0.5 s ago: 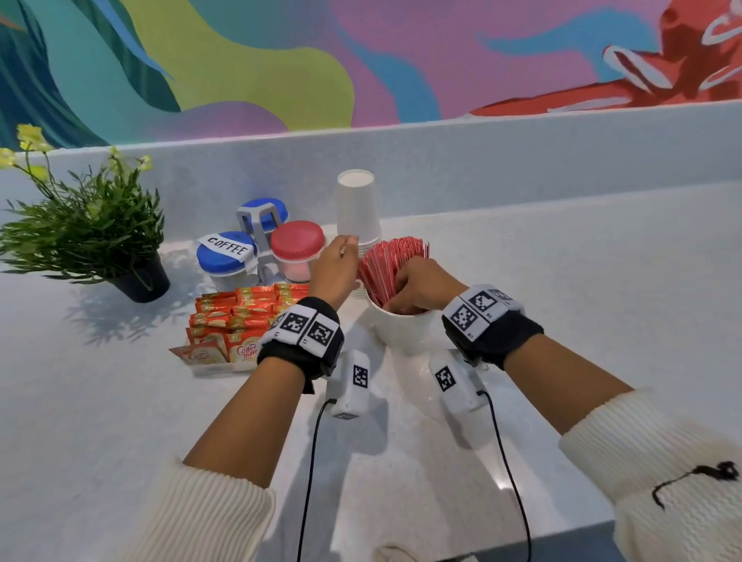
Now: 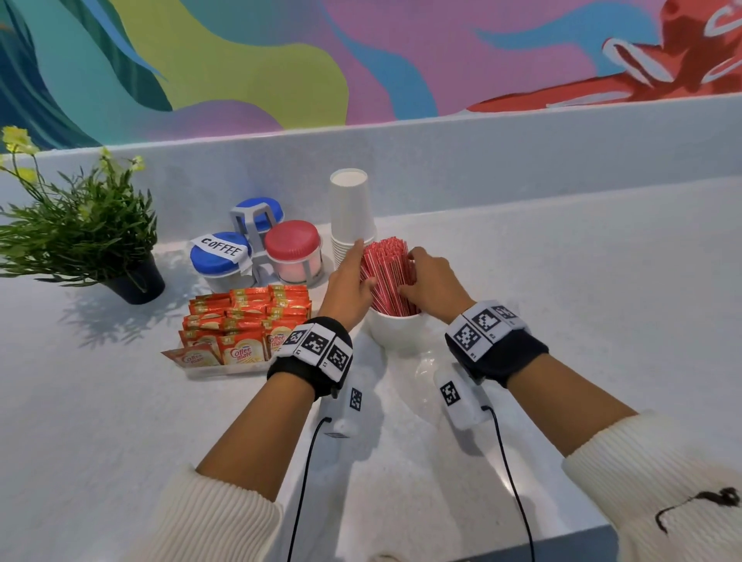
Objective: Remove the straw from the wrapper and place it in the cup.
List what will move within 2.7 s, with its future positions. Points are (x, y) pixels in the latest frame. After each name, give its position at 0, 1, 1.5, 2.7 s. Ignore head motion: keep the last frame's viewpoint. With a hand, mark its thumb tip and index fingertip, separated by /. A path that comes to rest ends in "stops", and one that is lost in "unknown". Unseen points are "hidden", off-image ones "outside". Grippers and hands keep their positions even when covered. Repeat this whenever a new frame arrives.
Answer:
left hand: (375, 277)/(366, 238) (363, 270)/(355, 245) (372, 280)/(368, 243) (305, 320)/(293, 284)
right hand: (395, 288)/(406, 261) (395, 288)/(378, 244) (400, 281)/(403, 235) (404, 283)/(397, 244)

